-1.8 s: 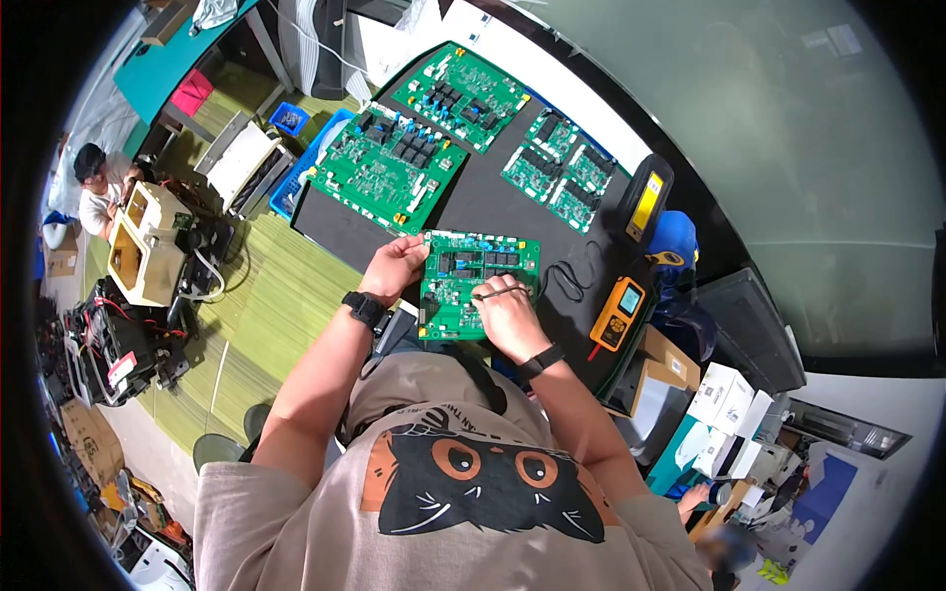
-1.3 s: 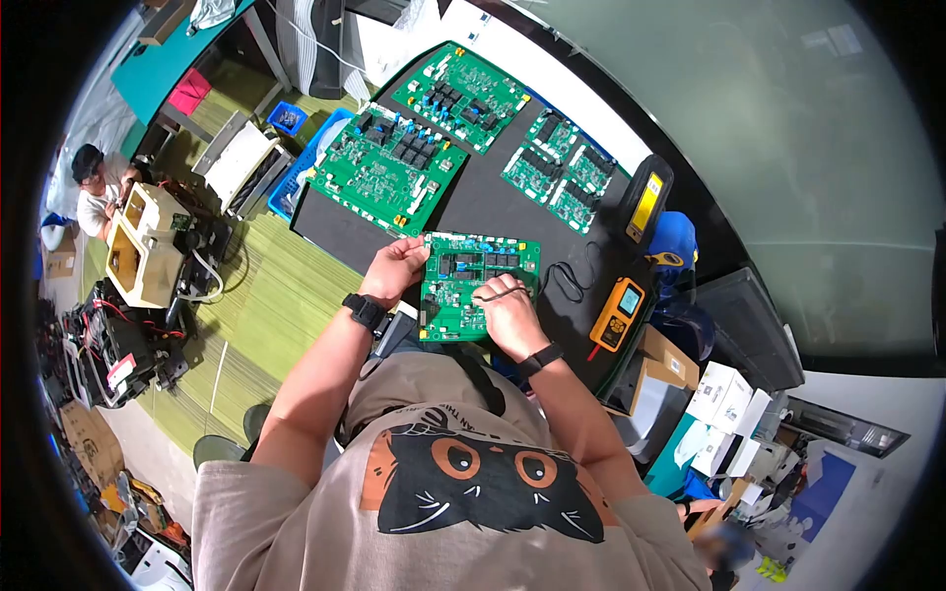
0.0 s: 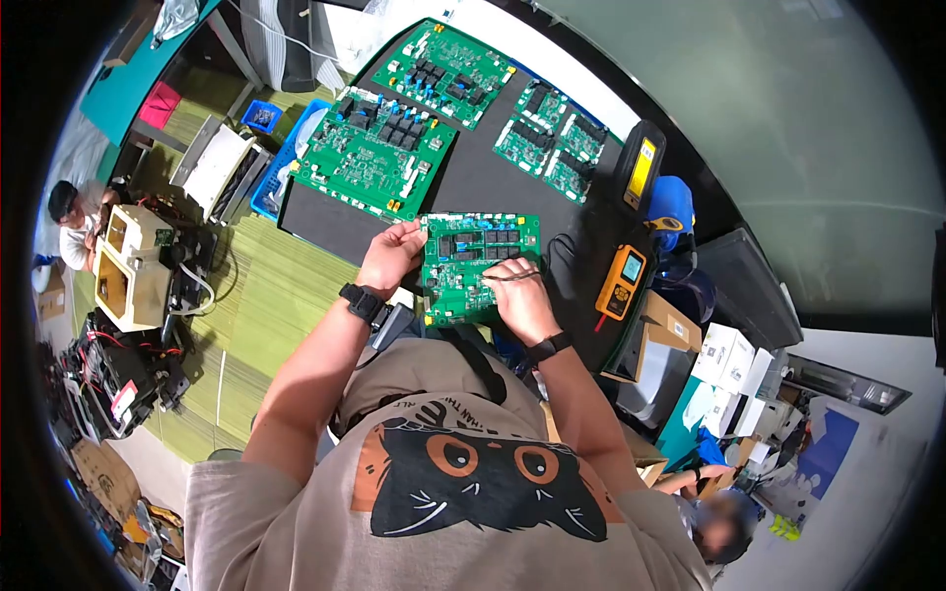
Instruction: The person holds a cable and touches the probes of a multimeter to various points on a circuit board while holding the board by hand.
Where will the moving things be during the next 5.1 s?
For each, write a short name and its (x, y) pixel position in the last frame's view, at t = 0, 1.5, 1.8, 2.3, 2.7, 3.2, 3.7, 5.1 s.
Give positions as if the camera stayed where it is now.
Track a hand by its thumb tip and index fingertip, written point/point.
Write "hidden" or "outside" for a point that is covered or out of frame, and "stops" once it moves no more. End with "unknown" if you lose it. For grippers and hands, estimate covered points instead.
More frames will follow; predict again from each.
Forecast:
black probe with cable: (511, 276) (505, 280) (503, 278) (505, 278) (505, 279) (504, 297) stops
right hand: (496, 284)/(488, 282) (486, 295)/(485, 291) (486, 294)/(486, 291) (486, 295)/(486, 291) (489, 294)/(487, 291) (486, 305)/(482, 302) stops

